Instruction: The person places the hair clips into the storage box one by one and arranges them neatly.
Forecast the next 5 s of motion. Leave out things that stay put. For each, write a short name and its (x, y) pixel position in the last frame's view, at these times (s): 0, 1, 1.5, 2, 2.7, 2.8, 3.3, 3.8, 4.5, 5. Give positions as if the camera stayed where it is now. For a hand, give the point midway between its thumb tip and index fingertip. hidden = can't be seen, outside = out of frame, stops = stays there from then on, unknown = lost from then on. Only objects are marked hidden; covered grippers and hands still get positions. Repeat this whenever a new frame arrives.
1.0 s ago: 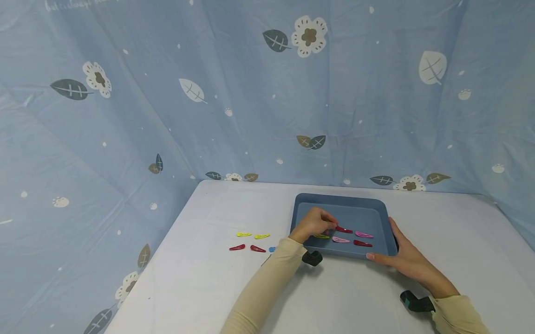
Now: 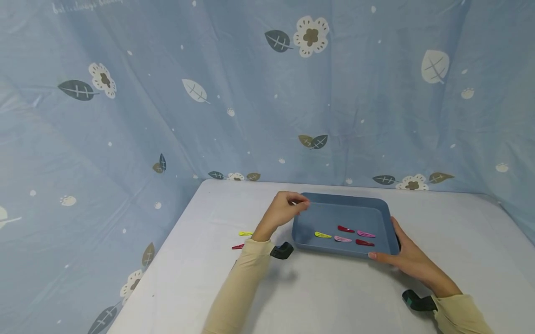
yellow hair clip: (246, 234) (246, 234) (246, 234) (246, 234) (247, 233) (247, 232) (247, 232) (247, 229) (251, 221) (254, 216)
left hand: (309, 205) (254, 204) (245, 213) (239, 225) (238, 235) (238, 236) (239, 239) (240, 232) (244, 222) (248, 218)

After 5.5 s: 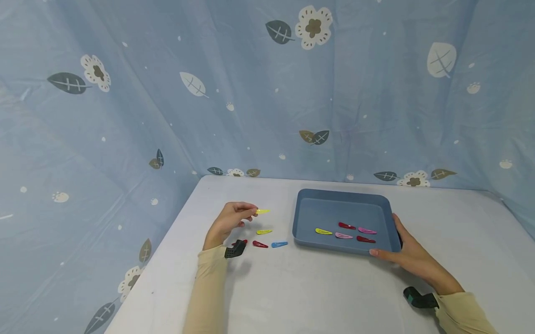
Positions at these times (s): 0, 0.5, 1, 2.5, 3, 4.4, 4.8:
yellow hair clip: (261, 212) (268, 208) (282, 205) (315, 207) (321, 211) (327, 220) (326, 222)
left hand: (255, 211) (262, 208) (275, 206) (307, 208) (315, 210) (321, 219) (321, 221)

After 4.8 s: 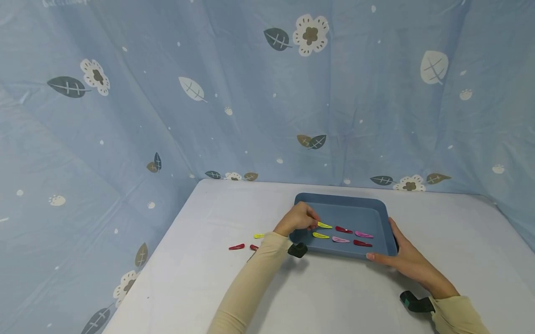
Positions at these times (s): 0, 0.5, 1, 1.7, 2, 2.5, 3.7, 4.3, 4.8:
left hand: (318, 225) (318, 225) (317, 225) (318, 224) (319, 220) (307, 206) (260, 209) (255, 220) (254, 229)

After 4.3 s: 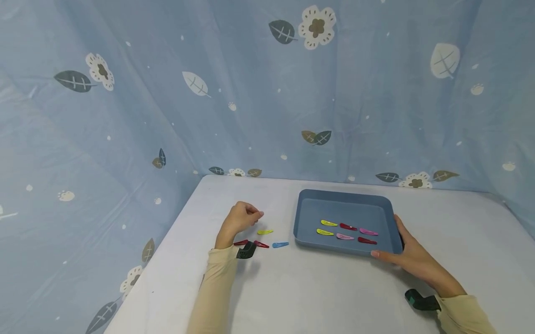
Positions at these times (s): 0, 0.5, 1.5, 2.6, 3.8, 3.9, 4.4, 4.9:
yellow hair clip: (265, 232) (265, 232) (266, 232) (266, 230) (276, 211) (279, 209) (293, 198) (308, 189)
left hand: (259, 217) (258, 225) (258, 238) (259, 232) (269, 211) (271, 209) (284, 199) (300, 190)

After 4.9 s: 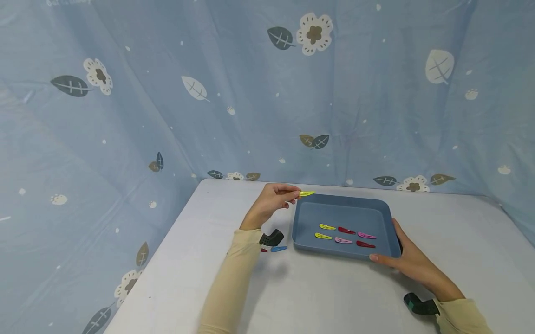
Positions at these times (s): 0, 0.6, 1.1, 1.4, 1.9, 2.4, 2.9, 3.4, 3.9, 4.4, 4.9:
yellow hair clip: (306, 193) (330, 193) (340, 199) (344, 206) (347, 213) (347, 217) (347, 220) stops
left hand: (298, 193) (322, 193) (334, 199) (338, 205) (342, 213) (341, 216) (342, 220) (343, 221) (342, 221) (339, 214) (325, 201)

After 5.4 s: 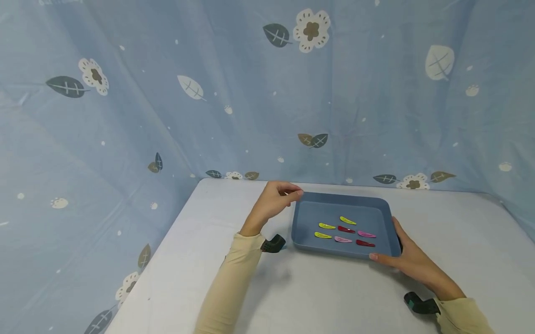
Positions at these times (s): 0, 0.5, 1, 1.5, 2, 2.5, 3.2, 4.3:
left hand: (301, 193) (276, 193) (263, 198) (260, 198) (252, 199) (239, 197) (228, 198) (233, 239)

